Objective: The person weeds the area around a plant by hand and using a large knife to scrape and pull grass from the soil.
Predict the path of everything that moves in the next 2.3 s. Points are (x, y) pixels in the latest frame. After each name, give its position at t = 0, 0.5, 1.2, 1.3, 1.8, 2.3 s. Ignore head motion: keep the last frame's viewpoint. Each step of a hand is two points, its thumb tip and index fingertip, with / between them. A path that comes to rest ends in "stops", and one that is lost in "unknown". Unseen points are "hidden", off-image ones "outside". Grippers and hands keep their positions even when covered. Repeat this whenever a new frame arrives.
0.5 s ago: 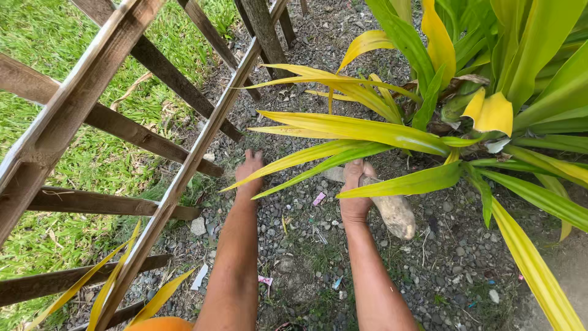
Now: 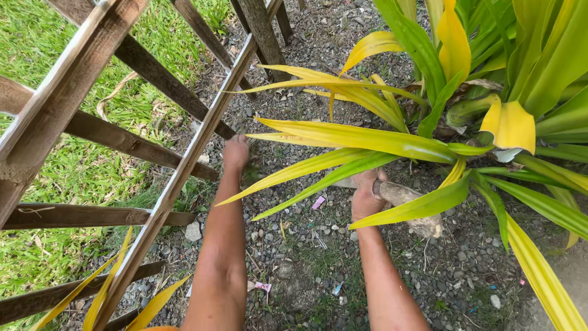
large knife with wooden handle: (390, 192) (360, 195) (322, 206) (313, 202) (341, 191) (346, 203)
left hand: (246, 138)/(246, 143) (269, 158)/(267, 159) (253, 150)/(250, 149) (260, 153)/(260, 155) (230, 165)/(230, 166) (224, 150)/(219, 151)
right hand: (372, 167)/(362, 165) (338, 171)/(338, 165) (311, 162)/(309, 166) (295, 168)/(299, 177) (323, 164)/(321, 160) (325, 165)/(320, 164)

